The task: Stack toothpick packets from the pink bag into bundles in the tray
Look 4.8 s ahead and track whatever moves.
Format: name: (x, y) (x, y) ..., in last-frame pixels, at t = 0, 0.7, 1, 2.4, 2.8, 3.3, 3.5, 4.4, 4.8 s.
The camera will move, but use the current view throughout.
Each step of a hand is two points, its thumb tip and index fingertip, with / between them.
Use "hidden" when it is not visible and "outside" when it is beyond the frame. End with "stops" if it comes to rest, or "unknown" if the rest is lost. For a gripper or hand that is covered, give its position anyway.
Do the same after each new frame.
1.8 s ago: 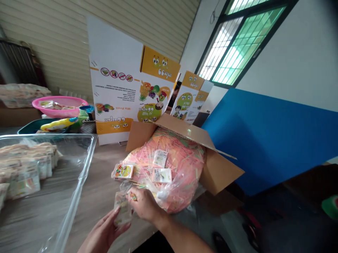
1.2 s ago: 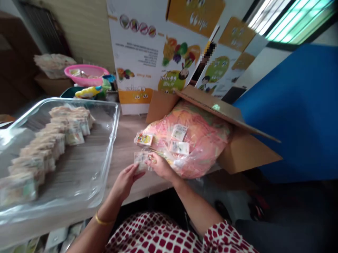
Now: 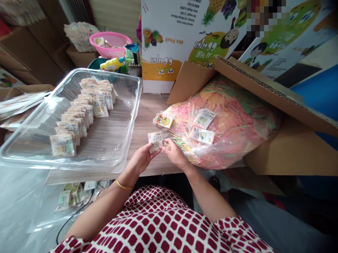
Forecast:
small clear printed packet: (155, 141) (158, 142) (159, 143) (162, 144) stops
bunch of colored sticks: (166, 145) (178, 140) (170, 142) (167, 138) (166, 142) hidden hidden hidden hidden
left hand: (154, 142)/(158, 140) (156, 143)/(159, 145) (159, 145)/(160, 147) (158, 146)/(162, 145) (158, 146)/(162, 144) (161, 152)/(164, 145) (160, 152)/(163, 148) stops
right hand: (161, 146)/(163, 144) (170, 140)/(170, 139) (164, 142)/(165, 144) (170, 129)/(165, 141) (169, 132)/(157, 135) (169, 132)/(159, 129) (168, 136)/(161, 134) (173, 132)/(170, 126) (170, 135)/(167, 135)

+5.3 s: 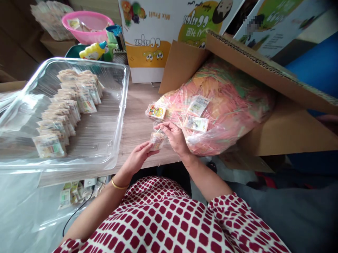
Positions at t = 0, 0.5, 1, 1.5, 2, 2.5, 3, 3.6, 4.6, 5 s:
small clear printed packet: (157, 139) (153, 138) (148, 132) (137, 132) stops
small clear printed packet: hidden hidden hidden (199, 105) (203, 102) (154, 141) (150, 143) (144, 140) (151, 135) (153, 135)
bunch of colored sticks: hidden hidden hidden hidden hidden hidden hidden hidden (156, 134) (168, 125)
left hand: (154, 143)/(159, 142) (152, 143)/(156, 138) (143, 139)/(140, 133) (151, 148)/(148, 136) (151, 147)/(149, 137) (154, 142)/(156, 141) (149, 145)/(151, 145) (143, 139)/(145, 140) (151, 139)/(152, 138) (149, 139)/(153, 138)
right hand: (163, 125)/(159, 126) (160, 130)/(154, 123) (148, 129)/(147, 130) (172, 112)/(170, 115) (213, 97)/(210, 98) (158, 137)/(158, 138) (181, 130)/(178, 129) (174, 129)/(173, 129) (156, 138)/(155, 134) (168, 113)/(165, 128)

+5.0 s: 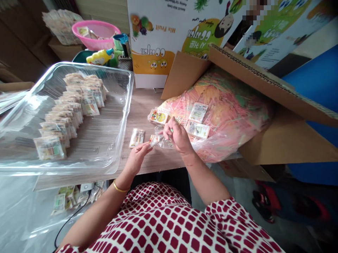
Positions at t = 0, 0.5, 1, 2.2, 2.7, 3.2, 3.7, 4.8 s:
small clear printed packet: (155, 141) (155, 141) (154, 143) (152, 145) (136, 140) (136, 135) stops
small clear printed packet: hidden hidden hidden hidden (198, 112) (198, 112) (207, 109) (147, 148)
bunch of colored sticks: (171, 131) (158, 137) hidden hidden hidden hidden hidden hidden
left hand: (150, 144)/(154, 143) (151, 145)/(155, 142) (151, 143)/(156, 143) (150, 148)/(155, 148) (145, 162)/(146, 152) (149, 158)/(148, 146) (149, 150)/(151, 144) (149, 147)/(148, 147)
right hand: (171, 119)/(167, 134) (160, 127)/(154, 137) (156, 131)/(148, 131) (152, 136)/(149, 139) (137, 132)/(137, 134) (201, 115)/(205, 117) (211, 113)/(212, 116) (170, 127)/(173, 121)

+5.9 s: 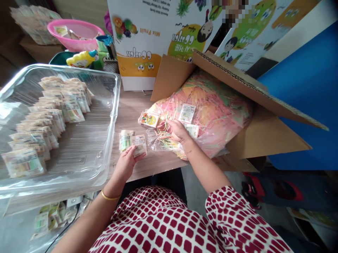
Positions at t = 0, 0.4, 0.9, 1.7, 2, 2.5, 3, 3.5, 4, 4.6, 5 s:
small clear printed packet: (139, 145) (142, 142) (141, 141) (145, 142) (148, 142) (149, 143) (150, 143) (150, 144) (149, 144) (149, 144) (138, 143)
bunch of colored sticks: (167, 124) (171, 125) (160, 133) (151, 137) (154, 137) (159, 132) (154, 136) (152, 139) hidden hidden hidden
left hand: (137, 145)/(139, 148) (141, 145)/(143, 146) (141, 144)/(142, 146) (142, 145)/(145, 145) (143, 145)/(145, 143) (143, 146)/(146, 145) (143, 146)/(148, 145) (145, 146)/(150, 145) (144, 145)/(149, 145) (145, 146)/(150, 146) (138, 149)/(141, 145)
right hand: (166, 119)/(161, 122) (168, 116)/(169, 118) (161, 132)/(162, 131) (151, 140)/(150, 136) (151, 139)/(150, 135) (166, 115)/(164, 129) (158, 122)/(153, 134) (154, 127)/(151, 137) (150, 132)/(142, 131) (161, 123)/(150, 121) (158, 140)/(154, 140)

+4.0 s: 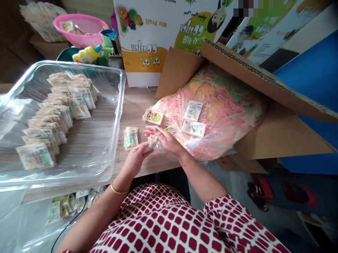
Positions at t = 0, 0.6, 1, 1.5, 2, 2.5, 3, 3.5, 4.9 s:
small clear printed packet: (153, 141) (154, 142) (142, 140) (138, 140) (145, 141) (150, 142) (149, 143) stops
left hand: (149, 143)/(154, 142) (150, 144)/(155, 144) (142, 146)/(146, 142) (137, 148)/(139, 142) (143, 148)/(147, 143) (147, 149)/(151, 143) (147, 147)/(151, 147) (153, 150)/(153, 147) (148, 152)/(150, 146)
right hand: (154, 129)/(146, 129) (167, 121)/(155, 118) (162, 137)/(158, 137) (152, 142)/(149, 142) (156, 132)/(156, 130) (155, 130)/(157, 131) (152, 133)/(145, 137) (149, 135)/(142, 131) (149, 132)/(143, 129)

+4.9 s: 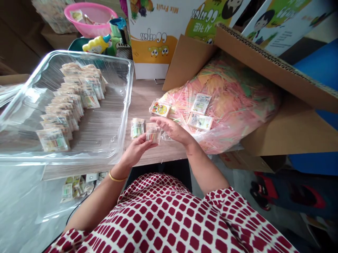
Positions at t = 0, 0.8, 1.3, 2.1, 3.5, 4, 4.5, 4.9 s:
small clear printed packet: (153, 133) (136, 128) stops
small clear printed packet: hidden (201, 103) (201, 103) (214, 98) (150, 140) (150, 140) (152, 136) (158, 129)
left hand: (154, 141)/(157, 136) (152, 152)/(147, 139) (154, 150)/(150, 136) (151, 144)/(152, 138) (150, 139)/(152, 141) (150, 140)/(152, 141) (151, 136)/(152, 139) (157, 132)/(158, 132)
right hand: (157, 122)/(150, 119) (147, 118)/(146, 118) (222, 112)/(219, 115) (215, 101)/(215, 103) (172, 124)/(171, 121) (175, 126)/(175, 120) (177, 120)/(173, 120) (170, 118)/(168, 118)

